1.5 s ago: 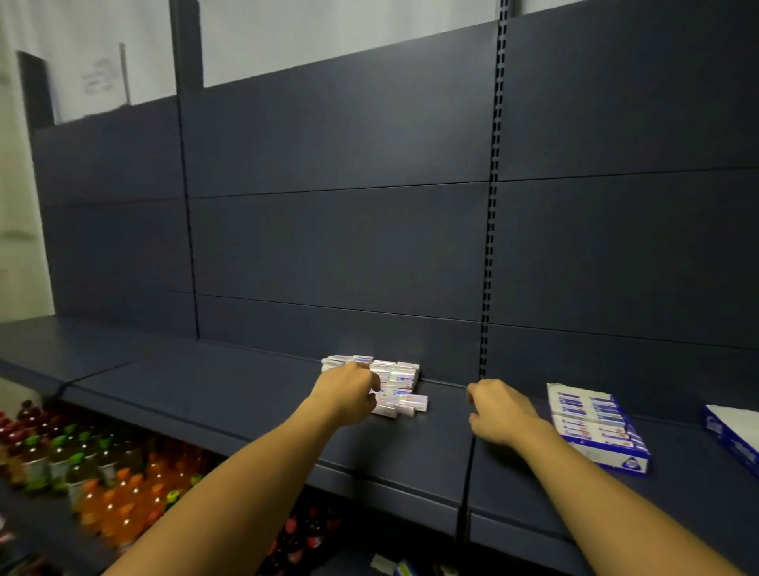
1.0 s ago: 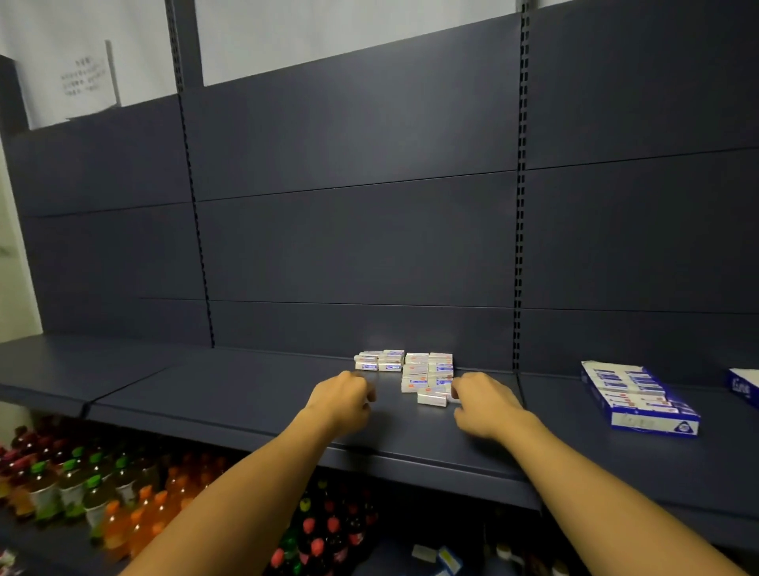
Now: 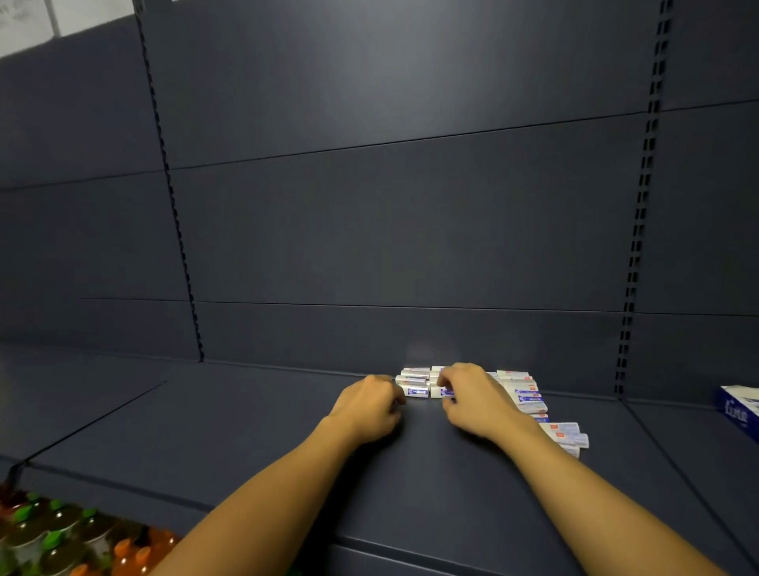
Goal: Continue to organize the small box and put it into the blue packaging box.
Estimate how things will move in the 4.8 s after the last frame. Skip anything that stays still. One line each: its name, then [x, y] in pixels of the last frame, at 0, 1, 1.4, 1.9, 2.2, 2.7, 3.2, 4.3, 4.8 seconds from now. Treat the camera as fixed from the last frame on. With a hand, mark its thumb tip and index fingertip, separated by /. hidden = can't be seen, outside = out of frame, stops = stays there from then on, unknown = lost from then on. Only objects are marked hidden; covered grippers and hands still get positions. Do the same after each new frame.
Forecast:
small white eraser box with blue label: [415, 392] [418, 391] [417, 393] [419, 399] [417, 399] [412, 401] [412, 384] [534, 430] [652, 507]
small white eraser box with blue label: [440, 392] [445, 393] [444, 394] [447, 393] [450, 400] [452, 403] [449, 394] [637, 468] outside
left hand: [392, 406]/[401, 400] [417, 390]/[421, 380] [407, 388]/[412, 381] [405, 395]/[412, 392] [411, 403]/[413, 393] [411, 403]/[412, 396] [409, 386]/[411, 379] [520, 438]/[527, 424] [627, 509]/[636, 498]
right hand: [448, 394]/[439, 384] [446, 390]/[443, 383] [444, 392]/[441, 384] [445, 394]/[439, 383] [439, 396]/[439, 386] [441, 400]/[439, 390] [439, 397]/[442, 391] [637, 476]/[632, 458] outside

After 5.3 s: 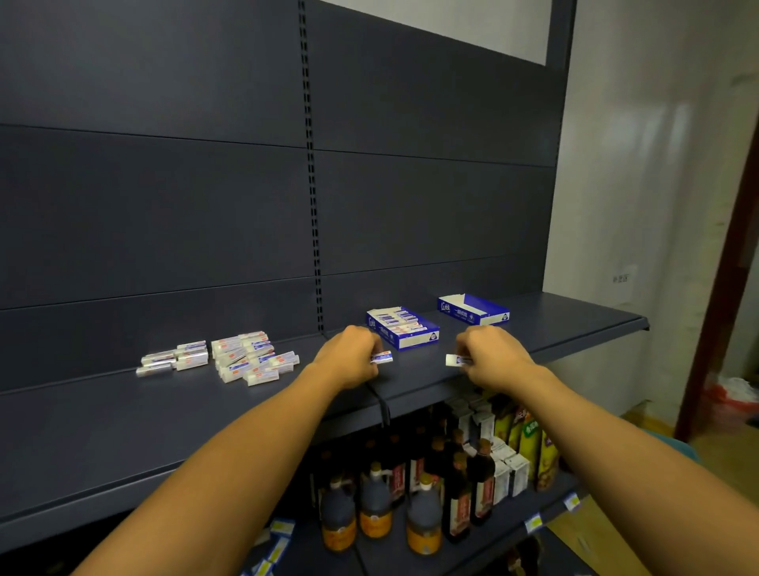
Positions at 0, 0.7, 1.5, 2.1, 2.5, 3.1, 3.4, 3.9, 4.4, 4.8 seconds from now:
small white eraser box with blue label: [381, 357] [400, 312] [398, 306] [400, 309] [403, 317] stops
small white eraser box with blue label: [457, 360] [439, 317] [413, 305] [413, 307] [414, 311] [414, 315] stops
left hand: [372, 364]/[377, 355] [397, 320]/[392, 309] [383, 314]/[388, 308] [389, 316]/[390, 309] [395, 324]/[395, 316] [393, 323]/[391, 319] [393, 323]/[392, 319] [394, 323]/[392, 318] [396, 322]/[393, 319] [380, 313]/[380, 312]
right hand: [463, 364]/[462, 357] [441, 321]/[437, 314] [408, 313]/[403, 305] [407, 317]/[403, 307] [409, 320]/[403, 310] [409, 324]/[402, 315] [408, 326]/[400, 317] [407, 327]/[402, 320] [407, 326]/[407, 322] [405, 309]/[403, 305]

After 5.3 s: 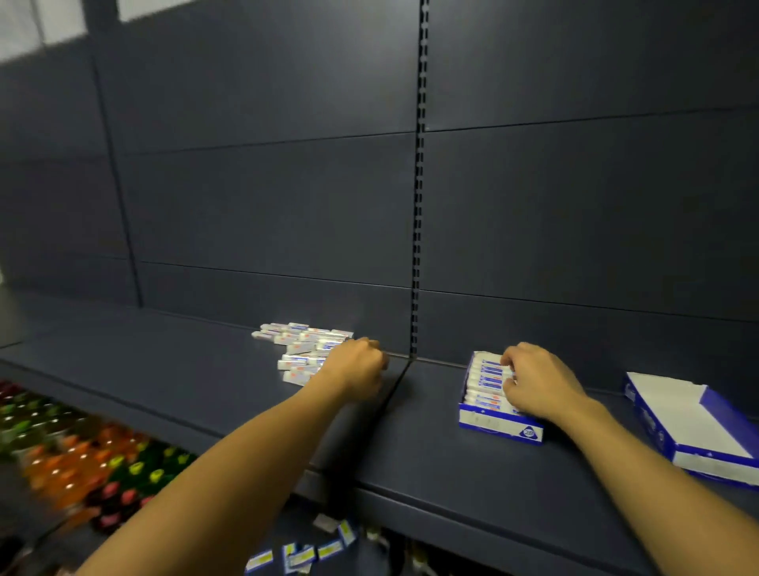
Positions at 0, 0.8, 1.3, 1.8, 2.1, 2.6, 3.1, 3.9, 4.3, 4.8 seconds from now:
small white eraser box with blue label: [296, 379] [296, 379] [296, 379] [301, 381] [297, 379] [272, 364] [259, 347] [322, 370] [371, 419] [422, 427]
small white eraser box with blue label: [317, 377] [317, 377] [317, 377] [317, 377] [313, 378] [307, 378] [301, 355] [376, 401] [458, 467] [491, 468]
left hand: [376, 370]/[381, 366] [221, 371]/[231, 361] [235, 375]/[249, 367] [284, 378]/[298, 370] [283, 377]/[293, 371] [258, 361]/[264, 357] [248, 348]/[249, 342] [310, 381]/[316, 366] [358, 421]/[362, 413] [413, 427]/[417, 409]
right hand: [506, 379]/[502, 364] [354, 381]/[357, 365] [341, 386]/[344, 372] [336, 373]/[327, 372] [316, 382]/[318, 378] [309, 384]/[316, 379] [300, 358]/[309, 357] [378, 417]/[376, 405] [464, 489]/[459, 468] [488, 482]/[494, 458]

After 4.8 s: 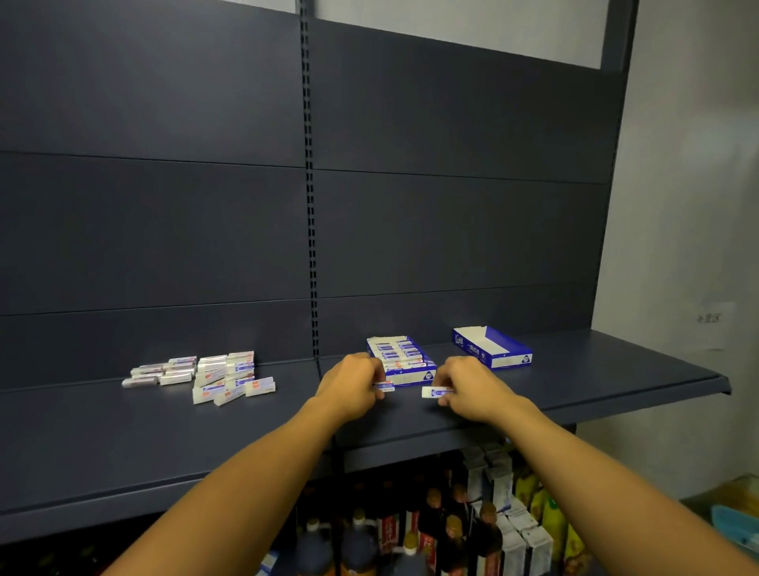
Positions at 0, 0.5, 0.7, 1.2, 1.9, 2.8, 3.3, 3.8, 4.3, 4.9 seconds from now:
small white eraser box with blue label: [384, 387] [389, 362] [386, 355] [395, 351] [392, 354] [393, 361] [395, 361] [396, 360] hidden hidden
small white eraser box with blue label: [435, 392] [430, 359] [421, 349] [415, 344] [413, 349] [414, 359] [413, 358] [413, 358] hidden hidden
left hand: [380, 389]/[378, 376] [387, 368]/[387, 357] [388, 363]/[385, 351] [396, 354]/[394, 347] [394, 358]/[393, 351] [395, 363]/[393, 355] [394, 362]/[393, 355] [389, 349]/[391, 346] [317, 367]/[317, 364] [231, 405]/[233, 401]
right hand: [437, 399]/[435, 386] [432, 364]/[425, 354] [421, 356]/[417, 344] [418, 350]/[412, 343] [410, 356]/[408, 345] [412, 367]/[406, 356] [410, 366]/[407, 355] [413, 350]/[412, 343] [383, 355]/[376, 349] [321, 391]/[314, 384]

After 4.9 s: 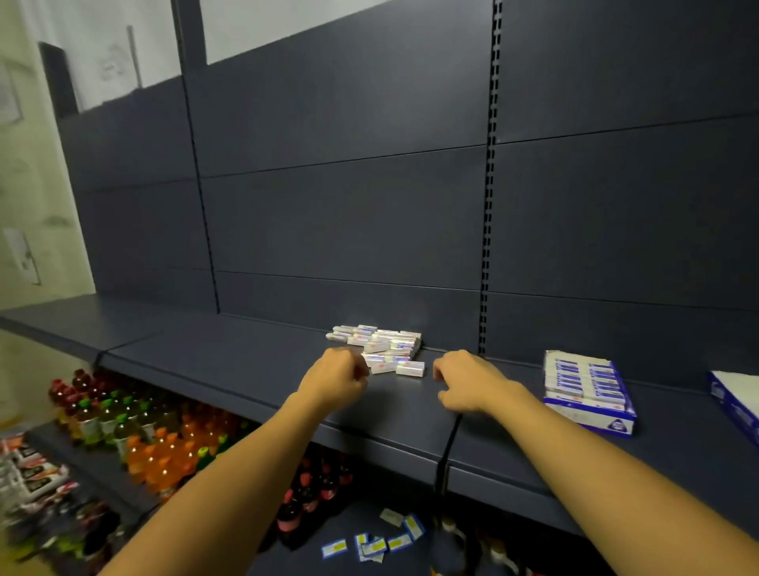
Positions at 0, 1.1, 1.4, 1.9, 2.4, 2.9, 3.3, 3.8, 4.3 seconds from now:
small white eraser box with blue label: [382, 368] [389, 365] [385, 372] [362, 348] [361, 359] [446, 393] [507, 409] [542, 396] [565, 381]
small white eraser box with blue label: [410, 372] [410, 372] [410, 372] [402, 367] [417, 361] [524, 414] [598, 443] [648, 419] [608, 392]
left hand: [359, 376]/[365, 373] [387, 360]/[381, 362] [379, 369]/[383, 365] [347, 356]/[355, 341] [352, 364]/[358, 352] [439, 404]/[444, 387] [500, 418]/[509, 398] [539, 396]/[545, 379] [553, 379]/[557, 366]
right hand: [449, 392]/[446, 382] [447, 374]/[442, 370] [426, 368]/[422, 366] [408, 369]/[411, 368] [421, 362]/[425, 355] [518, 429]/[528, 416] [586, 458]/[598, 437] [643, 427]/[640, 411] [608, 401]/[605, 387]

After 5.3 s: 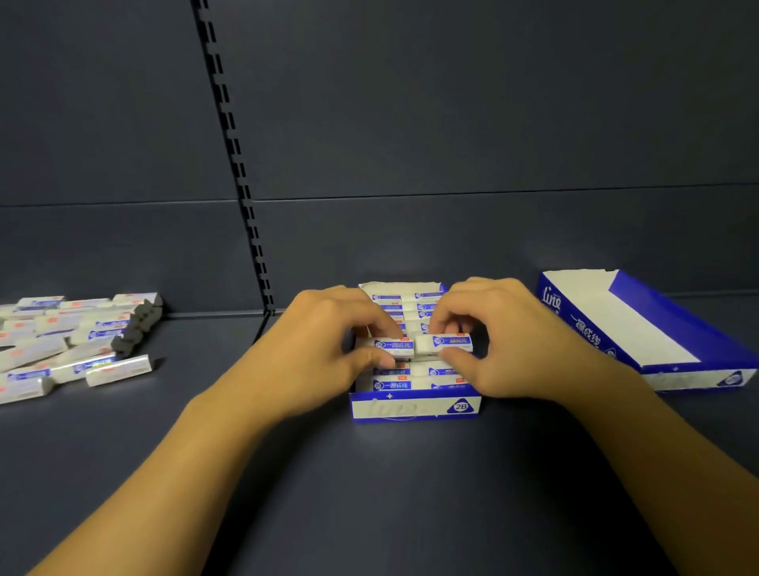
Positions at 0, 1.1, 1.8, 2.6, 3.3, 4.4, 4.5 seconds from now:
small white eraser box with blue label: [393, 347] [390, 368] [385, 367] hidden hidden hidden hidden
small white eraser box with blue label: [444, 343] [440, 360] [436, 366] hidden hidden hidden hidden
left hand: [393, 358]/[399, 337] [390, 375]/[398, 355] [355, 317]/[362, 314] [73, 407]/[90, 420] outside outside outside
right hand: [433, 359]/[434, 333] [433, 379]/[426, 349] [427, 345]/[431, 338] [291, 389]/[293, 353] outside [126, 346]/[114, 343] [128, 349]/[118, 340]

